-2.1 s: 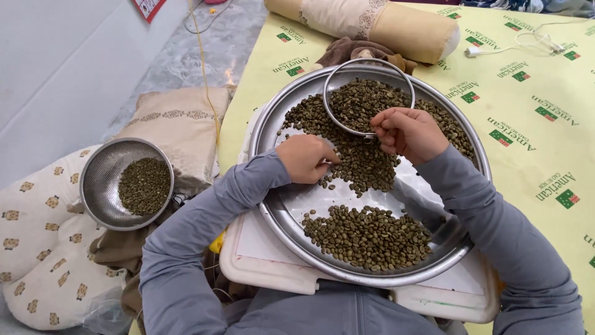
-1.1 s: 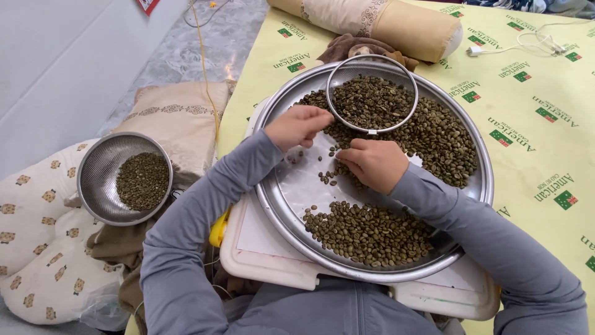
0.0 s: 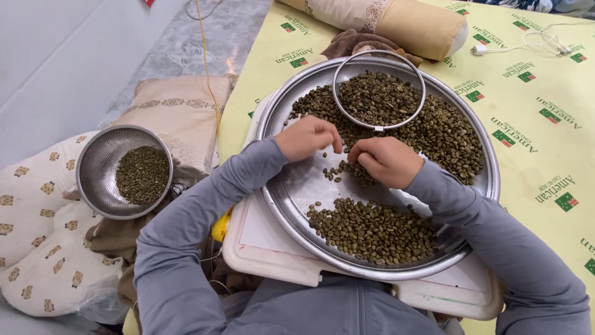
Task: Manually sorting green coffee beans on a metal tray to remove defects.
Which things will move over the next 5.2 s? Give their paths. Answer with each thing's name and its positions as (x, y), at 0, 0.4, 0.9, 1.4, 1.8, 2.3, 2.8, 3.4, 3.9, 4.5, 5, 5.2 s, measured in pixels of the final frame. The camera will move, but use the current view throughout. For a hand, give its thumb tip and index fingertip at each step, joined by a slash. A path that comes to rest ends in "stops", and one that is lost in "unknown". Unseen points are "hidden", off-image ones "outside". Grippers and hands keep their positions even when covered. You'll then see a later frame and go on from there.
green coffee beans: (351, 171) (347, 173) (348, 173) (345, 174) (360, 171) (360, 172) (360, 173) (351, 174) (361, 171) (351, 175) (362, 173) (364, 169)
left hand: (326, 141)/(339, 149) (328, 158)/(335, 166) (330, 161)/(336, 166) (334, 164)/(334, 164) (339, 165)/(339, 163) (337, 168)/(339, 166) (339, 146)/(338, 144) (334, 149)/(341, 150) (338, 168)/(338, 166) stops
right hand: (361, 155)/(353, 159) (361, 162)/(356, 162) (361, 164)/(351, 158) (353, 168)/(348, 160) (371, 139)/(371, 151) (367, 139)/(363, 149) (364, 146)/(355, 149) (359, 163)/(357, 157) (373, 140)/(365, 144) (354, 159)/(347, 155) (359, 143)/(355, 147) (394, 117)/(396, 123)

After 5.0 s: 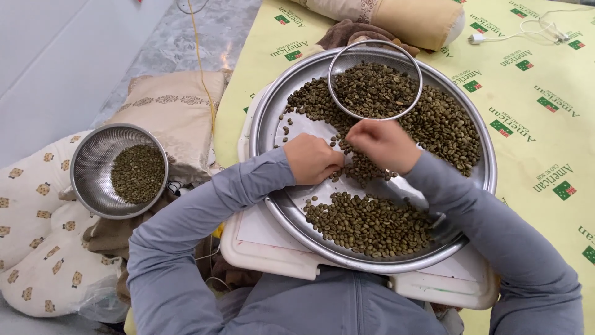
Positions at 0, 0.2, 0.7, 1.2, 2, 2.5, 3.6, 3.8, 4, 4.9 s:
left hand: (334, 166)/(336, 163) (335, 164)/(334, 161) (332, 165)/(336, 164) (337, 169)/(340, 166) (340, 162)/(340, 155) (344, 159)/(343, 154) (339, 159)/(337, 156) (340, 154)/(339, 149) (330, 135)/(330, 140) (343, 155)/(351, 156)
right hand: (355, 138)/(351, 142) (390, 111)/(392, 117) (386, 103)/(391, 128) (358, 161)/(353, 158) (360, 153)/(358, 152) (378, 125)/(381, 134) (380, 142)/(365, 147) (376, 147)/(363, 157) (362, 157)/(353, 154) (386, 129)/(379, 128)

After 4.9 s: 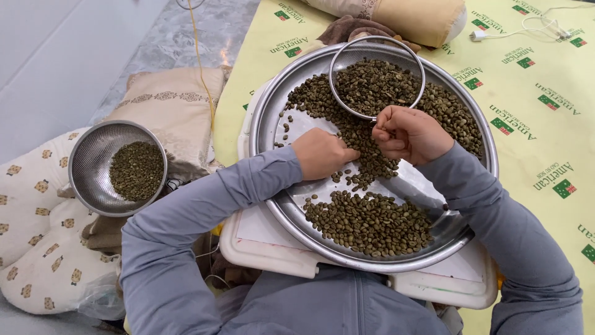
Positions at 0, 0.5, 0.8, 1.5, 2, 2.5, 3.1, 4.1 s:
green coffee beans: (366, 165) (366, 165) (361, 172) (358, 171) (357, 173) (365, 166) (372, 154) (362, 167)
left hand: (344, 153)/(352, 154) (344, 146)/(341, 144) (336, 134)/(337, 141) (338, 155)/(342, 154) (338, 151)/(343, 147) (356, 139)/(350, 135) (382, 64)/(369, 66) (366, 126)/(367, 125)
right hand: (387, 127)/(380, 125) (386, 131)/(379, 129) (372, 150)/(363, 152) (367, 156)/(362, 150) (361, 154)/(360, 146) (360, 141)/(356, 142) (395, 58)/(386, 68) (365, 149)/(367, 145)

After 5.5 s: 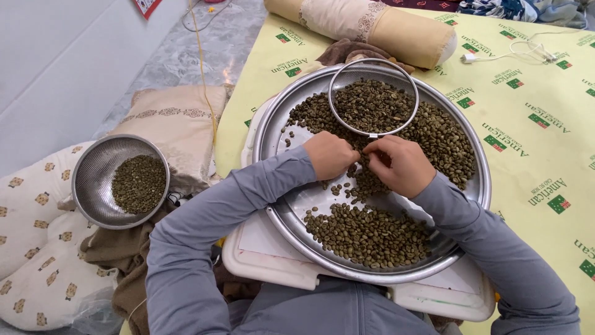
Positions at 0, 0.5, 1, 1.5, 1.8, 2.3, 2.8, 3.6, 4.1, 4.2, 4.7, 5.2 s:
green coffee beans: (363, 179) (365, 179) (360, 185) (355, 187) (355, 186) (365, 180) (358, 186) (359, 184) (354, 188) (354, 188) (355, 187) (368, 182)
left hand: (350, 159)/(353, 155) (343, 143)/(350, 154) (348, 167)/(351, 166) (346, 168)/(351, 167) (346, 170)/(348, 167) (347, 139)/(347, 145) (347, 159)/(350, 160) (348, 161)/(347, 160) (344, 138)/(344, 149) (343, 138)/(343, 150) (346, 146)/(343, 155) (349, 172)/(351, 172)
right hand: (373, 155)/(368, 151) (377, 156)/(370, 158) (370, 173)/(365, 168) (363, 174)/(363, 169) (362, 176)/(365, 171) (383, 151)/(378, 152) (363, 171)/(359, 166) (368, 171)/(363, 167) (357, 175)/(355, 171) (356, 175)/(356, 172) (357, 178)/(358, 170) (389, 144)/(385, 146)

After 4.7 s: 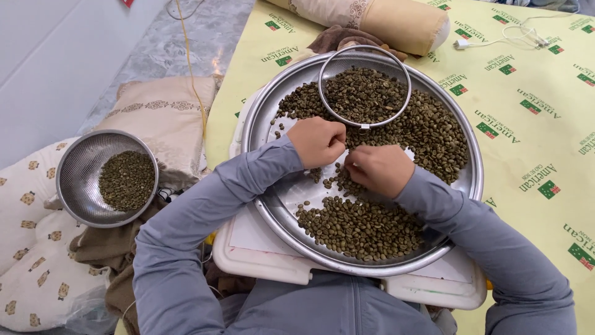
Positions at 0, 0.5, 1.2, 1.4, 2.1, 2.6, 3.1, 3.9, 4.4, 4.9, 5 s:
green coffee beans: (350, 180) (363, 174) (353, 180) (352, 180) (359, 180) (352, 189) (348, 191) (354, 190) (349, 190) (363, 179) (364, 179)
left hand: (339, 138)/(337, 147) (343, 165)/(345, 164) (325, 116)/(334, 121) (330, 119)/(339, 128) (338, 172)/(338, 169) (335, 182)/(334, 179) (336, 185)/(336, 181) (329, 132)/(331, 135) (325, 133)/(331, 140) (343, 168)/(347, 169) (342, 173)/(347, 173)
right hand: (351, 170)/(352, 162) (383, 134)/(379, 137) (359, 162)/(354, 156) (354, 166)/(351, 162) (370, 159)/(359, 167) (354, 180)/(353, 178) (355, 179)/(356, 173) (358, 178)/(353, 171) (355, 175)/(353, 173) (389, 135)/(382, 137) (391, 134)/(383, 135)

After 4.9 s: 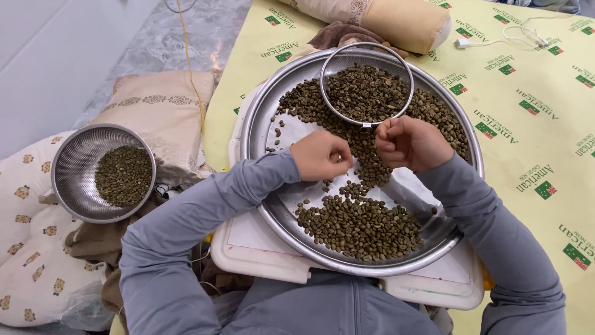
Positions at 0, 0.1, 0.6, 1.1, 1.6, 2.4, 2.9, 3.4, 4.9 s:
green coffee beans: (364, 177) (364, 177) (365, 177) (364, 177) (365, 178) (354, 189) (350, 192) (354, 190) (351, 193)
left hand: (345, 166)/(348, 167) (343, 171)/(348, 171) (350, 161)/(353, 159) (337, 175)/(339, 173) (337, 175)/(343, 173) (337, 182)/(340, 182) (346, 170)/(344, 168) (342, 177)/(342, 176) (335, 185)/(337, 186)
right hand: (391, 133)/(384, 135) (393, 132)/(385, 133) (389, 131)/(382, 132) (388, 136)/(376, 133) (377, 133)/(370, 137) (365, 176)/(361, 173) (362, 187)/(358, 186) (366, 180)/(361, 175) (367, 184)/(365, 181)

